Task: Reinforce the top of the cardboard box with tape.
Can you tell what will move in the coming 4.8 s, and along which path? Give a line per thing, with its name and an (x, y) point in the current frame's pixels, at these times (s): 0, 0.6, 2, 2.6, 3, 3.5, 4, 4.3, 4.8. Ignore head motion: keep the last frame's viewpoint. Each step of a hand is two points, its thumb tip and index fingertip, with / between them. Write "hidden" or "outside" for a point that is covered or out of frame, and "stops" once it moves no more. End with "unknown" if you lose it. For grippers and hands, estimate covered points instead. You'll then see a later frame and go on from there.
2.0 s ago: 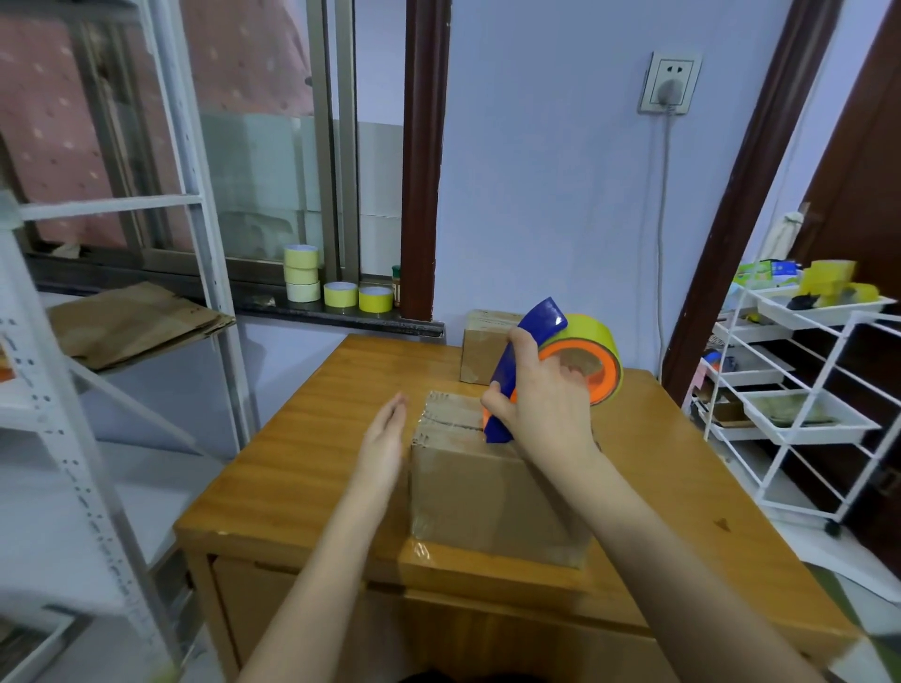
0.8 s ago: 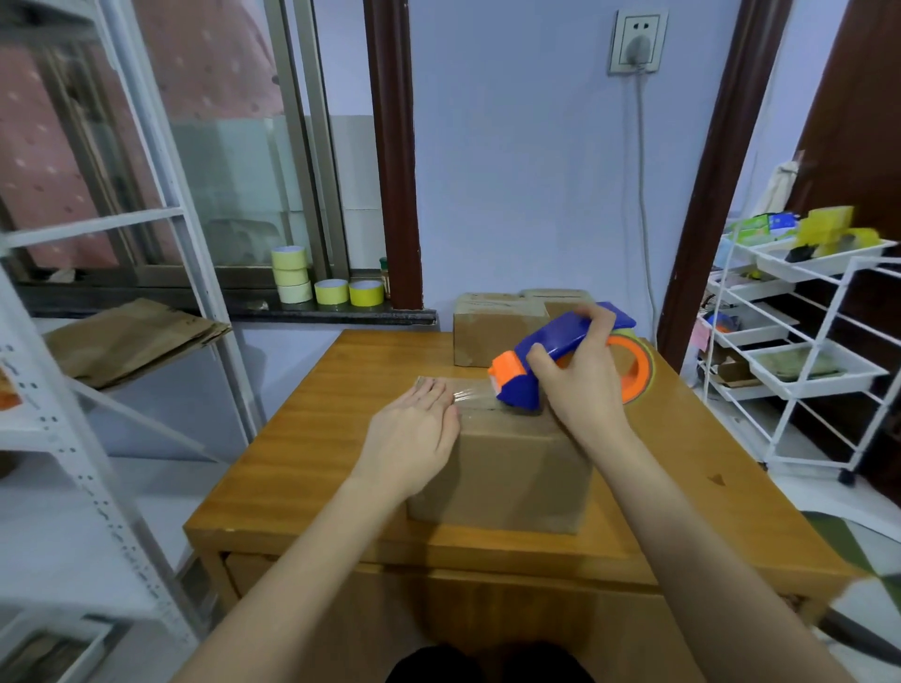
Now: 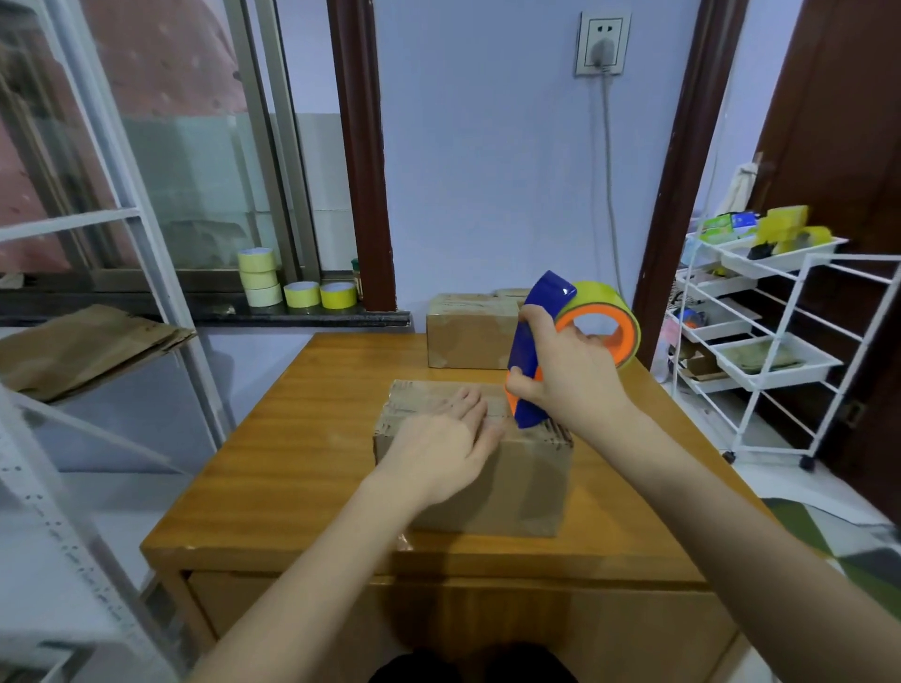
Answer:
blue and orange tape dispenser with yellow roll: (569, 342) (573, 347) (653, 412) (664, 399) (656, 403) (626, 373) (617, 394) (650, 389) (596, 394)
left hand: (497, 413)/(487, 378) (488, 407)/(473, 373) (549, 422)/(514, 382) (578, 428)/(555, 368) (582, 431)/(561, 368) (582, 453)/(564, 367) (583, 452)/(566, 366) (591, 438)/(569, 361) (582, 432)/(564, 362)
right hand: (513, 358)/(523, 302) (515, 358)/(530, 306) (618, 396)/(657, 372) (642, 378)/(677, 362) (615, 388)/(648, 363) (566, 371)/(588, 333) (562, 386)/(581, 349) (597, 378)/(617, 324) (578, 436)/(581, 373)

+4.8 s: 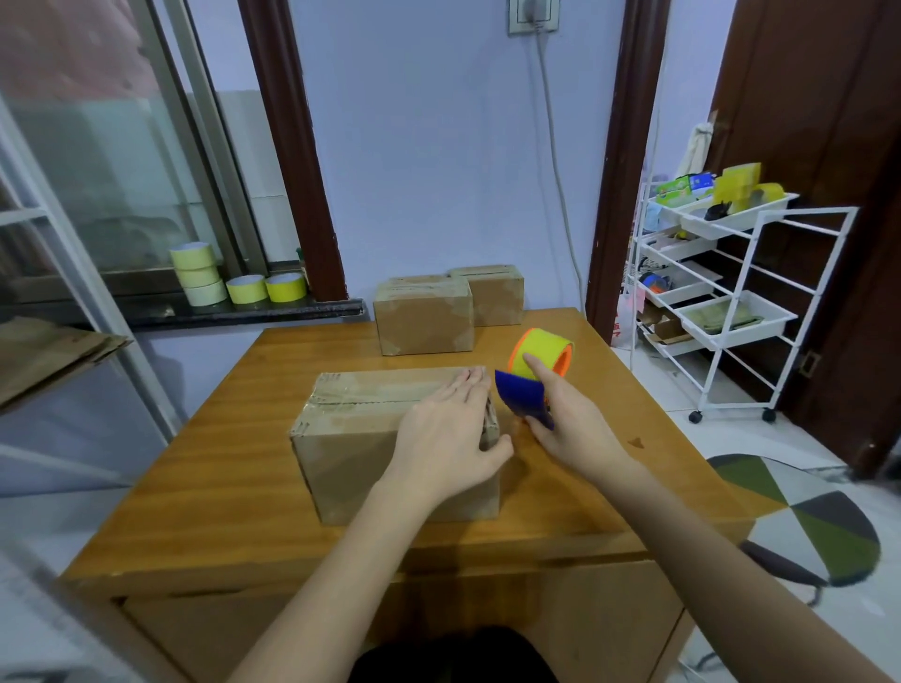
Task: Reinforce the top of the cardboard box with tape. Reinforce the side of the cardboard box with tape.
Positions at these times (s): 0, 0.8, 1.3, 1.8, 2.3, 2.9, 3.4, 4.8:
brown cardboard box: (397, 441) (397, 441) (397, 441) (397, 441) (401, 445) (442, 435) (439, 426) (443, 424)
blue and orange tape dispenser with yellow roll: (534, 373) (580, 428) (580, 428) (580, 428) (580, 428) (580, 428) (580, 428) (576, 418)
left hand: (519, 415)/(498, 343) (517, 420)/(499, 348) (508, 440)/(488, 352) (512, 426)/(489, 348) (506, 430)/(488, 392) (424, 446)/(421, 395) (407, 432)/(416, 385) (566, 459)/(566, 456)
right hand: (526, 416)/(524, 351) (596, 469)/(598, 427) (492, 388)/(477, 374) (495, 400)/(493, 384) (492, 382)/(472, 373) (465, 413)/(480, 403) (460, 413)/(473, 395) (595, 467)/(592, 445)

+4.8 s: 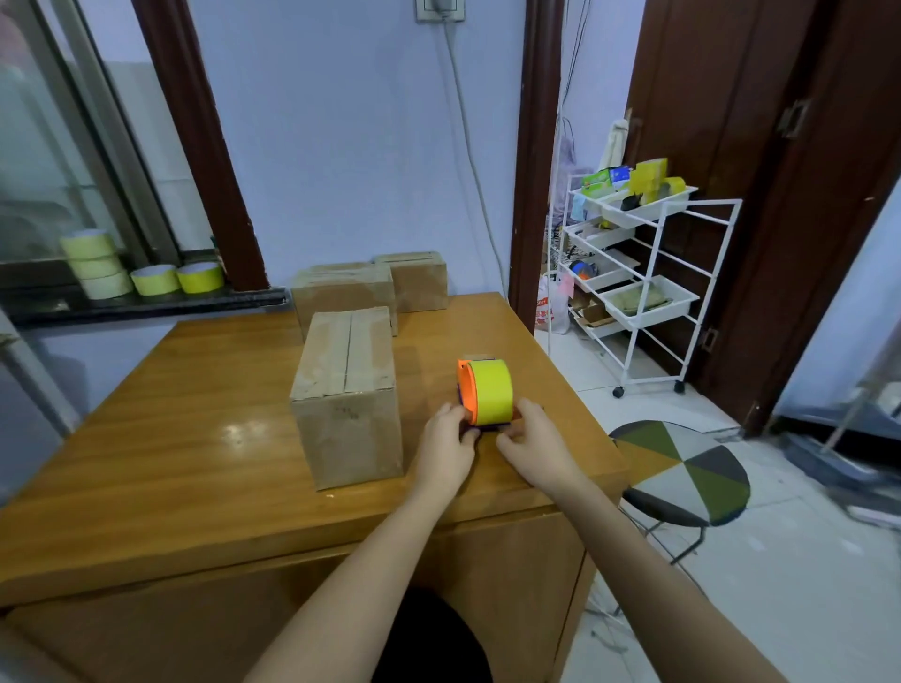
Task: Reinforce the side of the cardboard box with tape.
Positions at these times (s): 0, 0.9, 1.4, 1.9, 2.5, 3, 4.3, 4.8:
blue and orange tape dispenser with yellow roll: (484, 391) (476, 330) (405, 342) (390, 314) (375, 316) (401, 323) (496, 338) (479, 365)
left hand: (473, 429)/(474, 426) (458, 275)/(467, 286) (343, 240)/(371, 251) (315, 342)/(344, 360) (315, 352)/(326, 362) (299, 332)/(312, 368) (263, 358)/(261, 393) (283, 379)/(286, 420)
right hand: (499, 434)/(497, 414) (475, 350)/(506, 262) (365, 376)/(370, 322) (366, 313)/(388, 259) (333, 326)/(389, 272) (367, 317)/(432, 263) (455, 345)/(497, 295) (444, 367)/(478, 325)

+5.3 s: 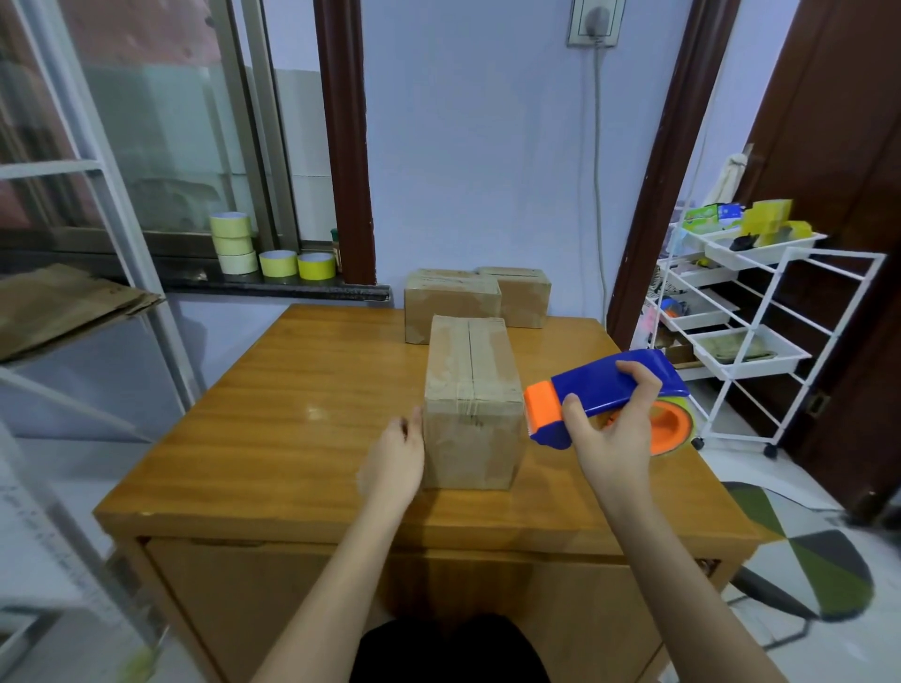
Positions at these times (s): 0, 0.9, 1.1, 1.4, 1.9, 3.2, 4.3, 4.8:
blue and orange tape dispenser with yellow roll: (610, 400) (612, 374) (599, 367) (583, 396) (613, 383) (607, 470) stops
left hand: (413, 407)/(410, 427) (466, 422)/(475, 388) (468, 415)/(478, 386) (471, 416)/(479, 387) (484, 405)/(483, 378) (490, 413)/(486, 377) (462, 439)/(471, 395) (411, 436)/(432, 393)
right hand: (566, 397)/(613, 363) (554, 370)/(586, 336) (550, 362)/(577, 330) (538, 394)/(561, 362) (576, 381)/(606, 311) (596, 463)/(602, 435) (491, 442)/(468, 399) (540, 438)/(517, 402)

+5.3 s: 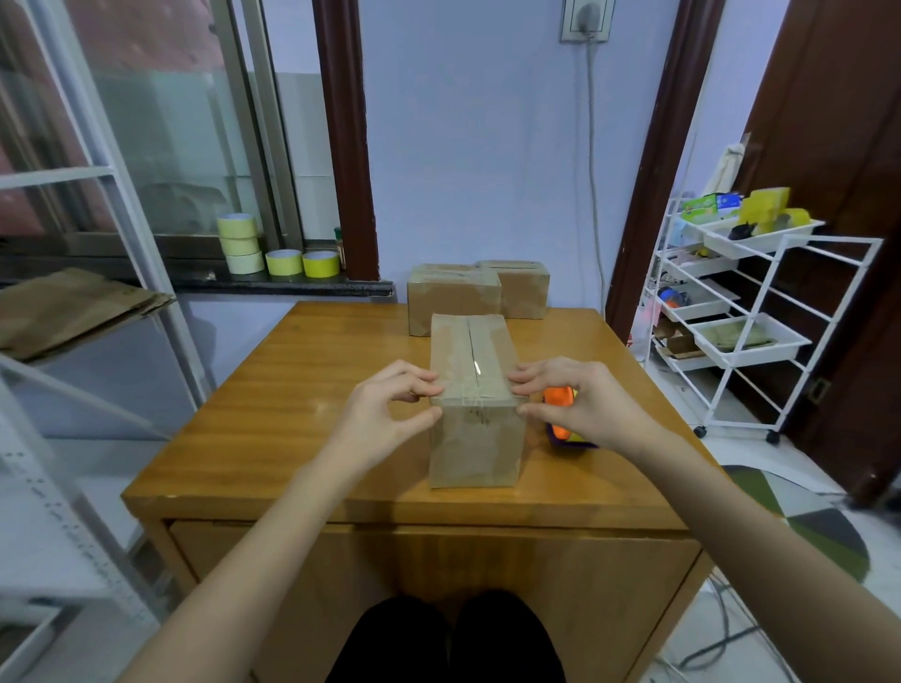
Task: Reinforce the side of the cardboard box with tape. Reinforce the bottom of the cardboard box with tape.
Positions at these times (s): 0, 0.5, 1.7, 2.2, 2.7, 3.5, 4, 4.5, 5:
brown cardboard box: (476, 400) (476, 400) (476, 400) (476, 400) (474, 399) (441, 421) (442, 409) (467, 399) (464, 400)
left hand: (439, 409)/(447, 390) (431, 392)/(450, 390) (456, 405)/(446, 399) (431, 399)/(444, 397) (506, 415)/(496, 398) (436, 415)/(415, 423) (380, 349)/(375, 345) (433, 317)/(438, 311) (440, 297)/(446, 298)
right hand: (517, 415)/(511, 391) (518, 386)/(512, 394) (497, 411)/(514, 396) (515, 398)/(513, 396) (536, 381)/(509, 381) (445, 341)/(437, 331) (492, 354)/(493, 355) (489, 364)/(507, 363) (559, 346)/(560, 352)

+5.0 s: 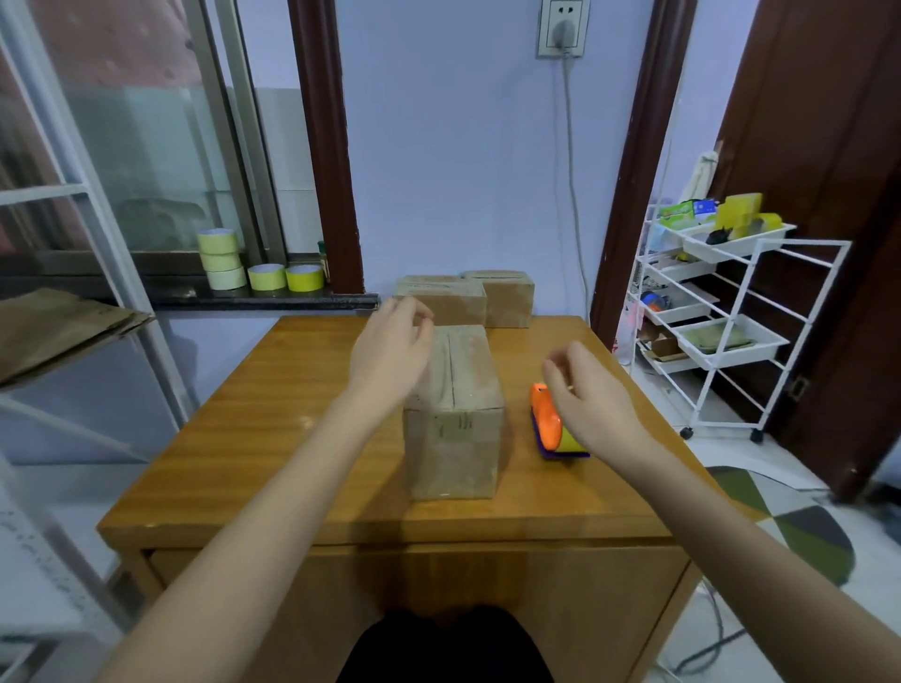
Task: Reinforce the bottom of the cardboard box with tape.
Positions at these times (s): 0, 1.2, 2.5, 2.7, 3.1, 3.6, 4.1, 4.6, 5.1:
blue and orange tape dispenser with yellow roll: (558, 421) (594, 418) (577, 404) (555, 400) (535, 401) (524, 402) (537, 391) (582, 384) (586, 386)
left hand: (425, 312)/(431, 312) (564, 443)/(562, 428) (420, 306)/(434, 320) (426, 345)/(443, 371) (434, 361)/(455, 376) (431, 372)/(442, 374) (419, 356)/(429, 382) (417, 349)/(415, 390) (393, 352)/(387, 393)
right hand: (545, 358)/(546, 364) (588, 458)/(592, 450) (512, 356)/(565, 296) (495, 341)/(578, 283) (494, 342)/(579, 299) (484, 352)/(570, 313) (510, 347)/(589, 307) (540, 346)/(621, 312) (557, 357)/(627, 320)

